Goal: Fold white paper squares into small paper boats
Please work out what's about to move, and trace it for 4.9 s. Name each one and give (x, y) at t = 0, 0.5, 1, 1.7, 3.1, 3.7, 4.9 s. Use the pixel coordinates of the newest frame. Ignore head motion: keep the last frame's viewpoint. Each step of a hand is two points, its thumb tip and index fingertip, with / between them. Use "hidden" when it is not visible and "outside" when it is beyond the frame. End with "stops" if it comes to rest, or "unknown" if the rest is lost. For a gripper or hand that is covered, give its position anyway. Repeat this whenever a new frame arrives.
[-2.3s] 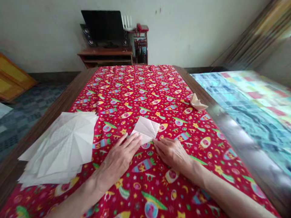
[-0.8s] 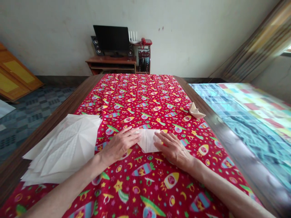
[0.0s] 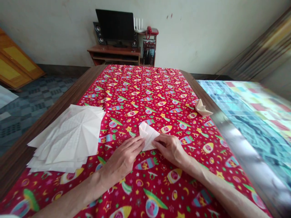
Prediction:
left hand: (132, 153)/(146, 145) (134, 153)/(147, 144) (136, 153)/(149, 146) (136, 155)/(148, 146) (131, 159)/(145, 150) (146, 143)/(152, 123) (148, 137)/(149, 121)
right hand: (154, 142)/(154, 146) (152, 139)/(155, 142) (152, 139)/(155, 142) (155, 137)/(154, 136) (164, 159)/(157, 151) (159, 144)/(164, 138) (158, 128)/(155, 121)

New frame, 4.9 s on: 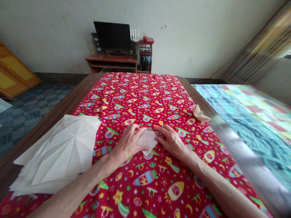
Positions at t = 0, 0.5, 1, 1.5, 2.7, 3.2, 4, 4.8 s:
left hand: (146, 147)/(147, 130) (144, 143)/(142, 133) (138, 139)/(140, 140) (126, 149)/(140, 139) (140, 158)/(146, 144) (131, 150)/(136, 143) (139, 141)/(136, 139) (136, 140)/(139, 141)
right hand: (157, 137)/(153, 129) (154, 137)/(153, 136) (156, 141)/(154, 141) (158, 144)/(154, 143) (154, 160)/(152, 144) (155, 150)/(153, 145) (154, 141)/(153, 131) (157, 144)/(156, 145)

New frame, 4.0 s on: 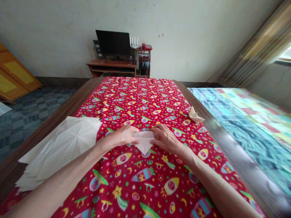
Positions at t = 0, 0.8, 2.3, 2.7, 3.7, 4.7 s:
small folded white paper: (144, 141) (144, 138) (145, 137) (146, 136) (144, 135) (143, 137)
left hand: (137, 141)/(135, 139) (135, 139)/(138, 141) (136, 137)/(130, 142) (139, 142)/(146, 137) (146, 153)/(151, 142) (129, 148)/(134, 141)
right hand: (152, 141)/(151, 131) (155, 143)/(154, 144) (155, 137)/(159, 142) (155, 137)/(159, 142) (145, 165)/(143, 143) (151, 147)/(150, 145)

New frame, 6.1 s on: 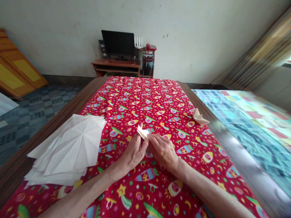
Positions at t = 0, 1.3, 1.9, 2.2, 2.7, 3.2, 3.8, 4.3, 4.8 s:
small folded white paper: (143, 133) (150, 142) (151, 143) stops
left hand: (147, 139)/(146, 126) (143, 141)/(151, 134) (147, 143)/(153, 135) (144, 148)/(154, 143) (141, 147)/(145, 142) (145, 148)/(146, 146) (146, 150)/(153, 150) (146, 150)/(148, 147) (144, 142)/(142, 144)
right hand: (150, 141)/(147, 140) (157, 142)/(153, 139) (158, 144)/(154, 141) (160, 144)/(155, 142) (159, 145)/(155, 143) (159, 145)/(155, 143) (157, 148)/(152, 145) (157, 149)/(153, 148) (156, 140)/(159, 145)

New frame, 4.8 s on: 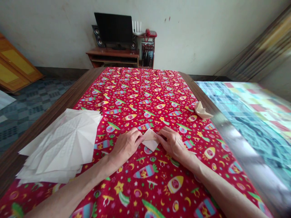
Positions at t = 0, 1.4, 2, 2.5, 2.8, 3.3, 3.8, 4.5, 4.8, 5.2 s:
small folded white paper: (151, 139) (151, 140) (150, 139) (149, 140) (150, 140) (150, 128) (148, 138) stops
left hand: (143, 137)/(141, 140) (146, 152)/(153, 138) (144, 151)/(151, 139) (137, 144)/(142, 138) (146, 135)/(141, 139) (147, 128)/(149, 127) (146, 134)/(149, 123) (144, 142)/(148, 140) (140, 140)/(147, 140) (142, 147)/(145, 143)
right hand: (156, 135)/(159, 140) (156, 134)/(159, 137) (155, 158)/(151, 138) (159, 148)/(154, 136) (155, 142)/(153, 134) (156, 129)/(154, 133) (156, 134)/(157, 129) (158, 147)/(148, 144) (161, 150)/(147, 150) (159, 150)/(151, 144)

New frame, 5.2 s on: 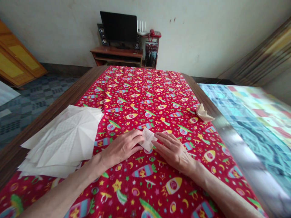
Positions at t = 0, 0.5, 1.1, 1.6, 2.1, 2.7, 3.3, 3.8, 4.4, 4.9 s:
small folded white paper: (148, 139) (147, 136) (146, 134) (145, 134) (147, 133) (146, 132) (146, 135) (146, 135) (145, 133) (145, 131)
left hand: (142, 146)/(145, 143) (140, 144)/(143, 144) (139, 136)/(137, 139) (139, 136)/(137, 138) (139, 145)/(152, 137) (137, 147)/(151, 138) (134, 150)/(142, 138) (140, 140)/(144, 131) (142, 137)/(144, 133) (146, 134)/(147, 129)
right hand: (159, 150)/(151, 144) (154, 143)/(149, 143) (152, 135)/(154, 138) (151, 134)/(156, 137) (151, 133)/(155, 137) (155, 148)/(145, 138) (160, 150)/(151, 138) (152, 141)/(151, 138) (149, 137)/(150, 135) (149, 136)/(150, 136)

